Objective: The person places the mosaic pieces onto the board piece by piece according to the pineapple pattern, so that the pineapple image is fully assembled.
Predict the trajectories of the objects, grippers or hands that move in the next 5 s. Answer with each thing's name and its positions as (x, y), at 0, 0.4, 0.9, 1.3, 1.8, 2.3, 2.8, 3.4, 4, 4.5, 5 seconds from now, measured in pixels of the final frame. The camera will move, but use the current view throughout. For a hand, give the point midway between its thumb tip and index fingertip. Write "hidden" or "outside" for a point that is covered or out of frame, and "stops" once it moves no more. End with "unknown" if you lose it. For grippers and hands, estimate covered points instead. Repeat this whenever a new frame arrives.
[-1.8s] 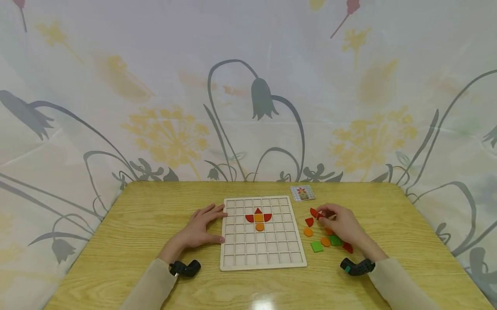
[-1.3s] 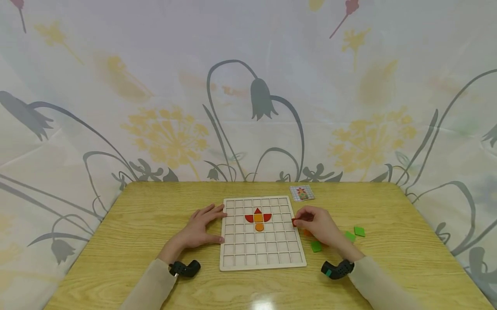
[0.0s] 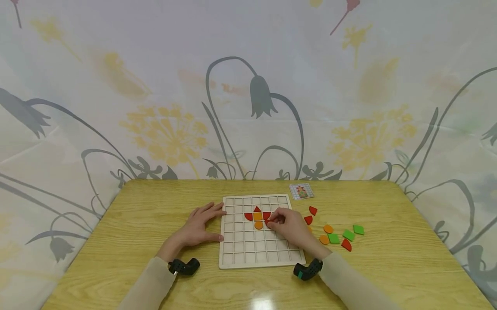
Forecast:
red quarter-circle tile: (313, 210) (313, 210) (313, 210) (313, 210) (313, 210) (313, 210) (313, 210) (312, 210) (314, 210) (316, 206) (295, 209)
right hand: (271, 223) (272, 219) (270, 217) (269, 222) (270, 224) (279, 216) (309, 204) (313, 208) (313, 209) (314, 206) (296, 208)

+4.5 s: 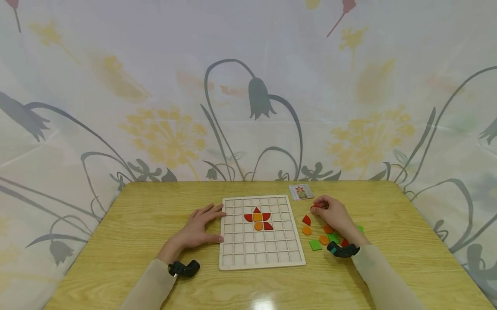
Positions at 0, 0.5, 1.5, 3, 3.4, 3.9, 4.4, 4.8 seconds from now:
red quarter-circle tile: (315, 207) (294, 210) (258, 215) (249, 227) stops
right hand: (313, 206) (296, 209) (261, 218) (248, 226) (249, 225) (246, 225) (249, 231) (248, 230)

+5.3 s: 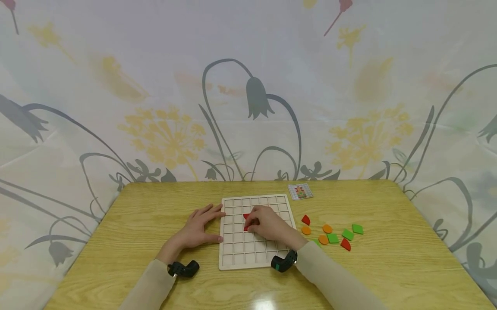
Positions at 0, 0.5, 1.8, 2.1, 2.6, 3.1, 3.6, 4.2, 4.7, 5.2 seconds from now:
green square tile: (333, 239) (333, 239) (333, 239) (333, 239) (333, 238) (335, 233) (331, 226) (297, 224) (272, 232) (260, 235)
right hand: (248, 228) (252, 221) (322, 220) (326, 225) (334, 237) (333, 232) (328, 219) (298, 223) (272, 232) (263, 236)

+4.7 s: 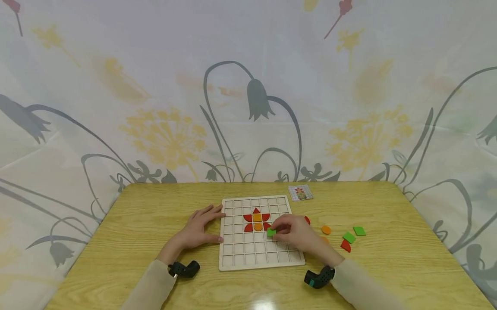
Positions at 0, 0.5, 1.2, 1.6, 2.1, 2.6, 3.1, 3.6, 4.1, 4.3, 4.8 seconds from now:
green square tile: (272, 232) (261, 236) stops
orange round tile: (326, 230) (326, 230) (326, 230) (326, 230) (326, 230) (326, 230) (326, 230) (326, 230) (327, 229) (327, 226) (332, 220)
right hand: (273, 233) (263, 237) (262, 238) (263, 238) (283, 223) (323, 222) (326, 225) (325, 227) (327, 227) (329, 226) (332, 217)

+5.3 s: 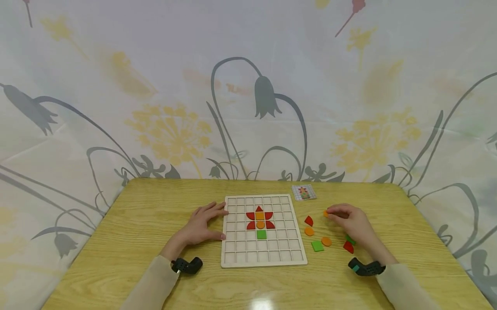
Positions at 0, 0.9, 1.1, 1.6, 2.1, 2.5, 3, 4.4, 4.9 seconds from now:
orange round tile: (326, 214) (278, 233) (274, 235) stops
right hand: (327, 213) (280, 233) (276, 235) (275, 235) (274, 234) (275, 233) (296, 222) (323, 240) (327, 234)

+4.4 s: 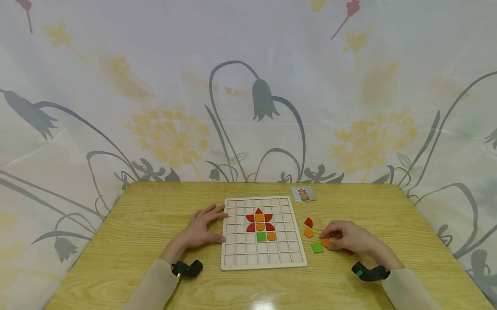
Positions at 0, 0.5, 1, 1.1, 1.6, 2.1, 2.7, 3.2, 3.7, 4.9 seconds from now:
orange round tile: (325, 243) (329, 236) (323, 227) (320, 227) (293, 228) (263, 230) (252, 236) stops
right hand: (323, 241) (327, 236) (323, 225) (319, 225) (293, 229) (266, 232) (254, 237) (253, 239) (254, 238) (306, 228)

